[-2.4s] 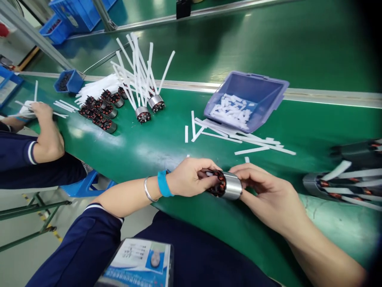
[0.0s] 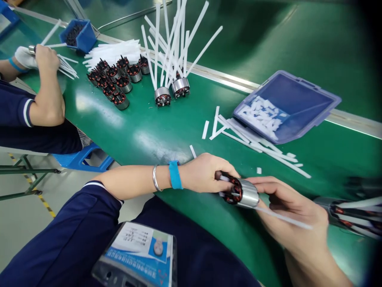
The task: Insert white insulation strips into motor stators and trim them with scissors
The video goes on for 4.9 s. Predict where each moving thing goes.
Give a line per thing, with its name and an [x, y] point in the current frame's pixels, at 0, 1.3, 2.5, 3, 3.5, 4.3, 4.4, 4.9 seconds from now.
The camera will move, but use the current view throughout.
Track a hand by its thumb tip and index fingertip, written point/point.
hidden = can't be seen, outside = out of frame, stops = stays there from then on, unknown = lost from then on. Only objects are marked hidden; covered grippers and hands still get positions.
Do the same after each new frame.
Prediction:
metal stator with white strips: [244, 193] [239, 184] [246, 195] [249, 202] [220, 137] [242, 180] [251, 184] [242, 187]
left hand: [229, 185]/[237, 186] [246, 193]/[253, 180] [236, 188]/[241, 184] [236, 195]/[245, 192] [237, 143]/[231, 130] [249, 187]/[253, 172] [247, 191]/[255, 174] [238, 185]/[248, 176]
right hand: [245, 193]/[247, 193] [297, 205]/[280, 202] [247, 192]/[252, 200] [252, 199]/[266, 215] [193, 157]/[193, 150] [285, 194]/[268, 186] [279, 193]/[266, 189] [243, 187]/[252, 187]

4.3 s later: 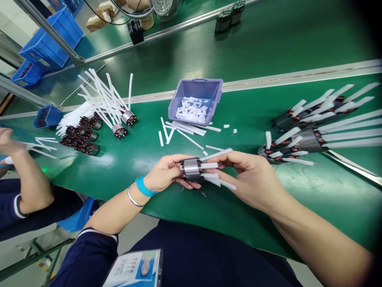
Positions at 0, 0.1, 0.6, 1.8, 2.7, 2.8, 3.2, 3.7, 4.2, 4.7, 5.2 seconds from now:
metal stator with white strips: [192, 170] [198, 171] [199, 175] [194, 180] [191, 161] [190, 160] [194, 165] [197, 166] [200, 167] [189, 165] [178, 164]
left hand: [193, 174]/[199, 160] [193, 178]/[202, 160] [195, 175]/[202, 164] [193, 180]/[196, 172] [188, 160]/[188, 158] [187, 160]/[188, 158] [189, 164]/[188, 165] [190, 167]/[188, 168] [192, 168]/[191, 169] [188, 166]/[187, 159] [183, 166]/[179, 155]
right hand: [204, 169]/[204, 166] [204, 170]/[206, 169] [199, 175]/[204, 171] [200, 180]/[211, 183] [205, 166]/[205, 155] [204, 166]/[204, 162] [201, 172]/[202, 170] [203, 177]/[201, 169] [206, 178]/[205, 173] [203, 177]/[211, 153] [194, 187]/[202, 183]

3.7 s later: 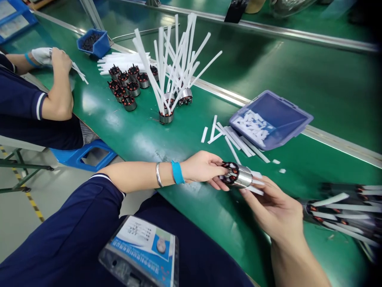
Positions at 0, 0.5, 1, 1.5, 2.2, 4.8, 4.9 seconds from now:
metal stator with white strips: [240, 176] [241, 179] [239, 172] [235, 165] [221, 150] [243, 155] [244, 156]
black-handled scissors: outside outside outside outside outside [254, 231] [242, 213]
purple plastic bin: [269, 121] [269, 121] [269, 121] [269, 121] [267, 116] [283, 127] [283, 127]
left hand: [229, 172]/[229, 173] [231, 175]/[231, 176] [242, 172]/[235, 164] [247, 171]/[235, 157] [244, 171]/[230, 149] [266, 179]/[247, 163] [264, 172]/[246, 166]
right hand: [239, 189]/[242, 181] [240, 191]/[240, 186] [258, 191]/[307, 179] [250, 196]/[259, 197] [264, 146]/[263, 138] [263, 243]/[274, 243] [257, 231]/[269, 234]

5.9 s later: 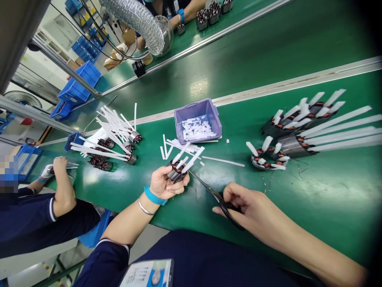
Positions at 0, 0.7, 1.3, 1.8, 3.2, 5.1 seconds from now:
metal stator with white strips: [177, 173] [182, 179] [179, 170] [180, 146] [172, 136] [381, 204]
black-handled scissors: [218, 198] [217, 203] [232, 211] [202, 170] [206, 162] hidden
left hand: [171, 167]/[186, 172] [178, 181]/[190, 178] [176, 168]/[184, 171] [179, 135]/[185, 145] [171, 127]/[176, 136] unknown
right hand: [212, 206]/[232, 208] [209, 208]/[230, 212] [223, 225]/[241, 223] [196, 187]/[212, 180] [195, 172]/[209, 167] unknown

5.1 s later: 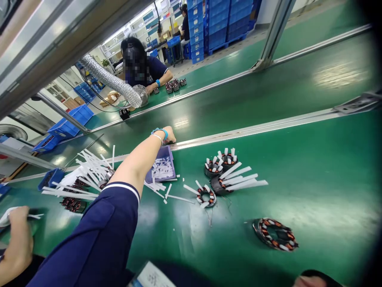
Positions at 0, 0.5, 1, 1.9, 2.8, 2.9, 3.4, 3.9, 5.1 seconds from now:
metal stator with white strips: [206, 196] [206, 196] [203, 202] [154, 220] [152, 216] [146, 215] [145, 191] [144, 181] [231, 223]
black-handled scissors: hidden hidden [270, 281] [178, 256] [174, 246] [180, 253] [167, 219] [162, 208] outside

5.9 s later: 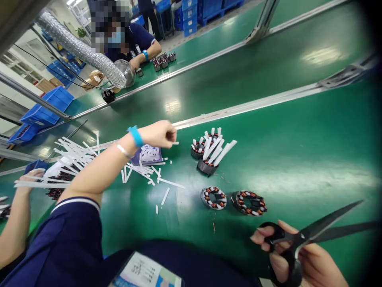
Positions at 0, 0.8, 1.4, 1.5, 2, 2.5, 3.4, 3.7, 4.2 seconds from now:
metal stator with white strips: [248, 203] [258, 198] [283, 191] stops
metal stator with white strips: [214, 198] [240, 206] [256, 202] [256, 202] hidden hidden hidden hidden hidden
metal stator with long white strips: [207, 167] [207, 167] [207, 165] [198, 172] [137, 195] [137, 194] [140, 198] [141, 196] [138, 195]
black-handled scissors: hidden [311, 245] [314, 249] [297, 249] [187, 237] [159, 222] [160, 221] [160, 223] [163, 225]
left hand: [172, 144]/[174, 141] [245, 225]/[240, 200] [217, 174]/[202, 168] [214, 182]/[200, 172] [142, 203]/[146, 190] [133, 175]/[139, 188] [137, 179]/[143, 194] [138, 179]/[144, 191] [134, 178]/[139, 190]

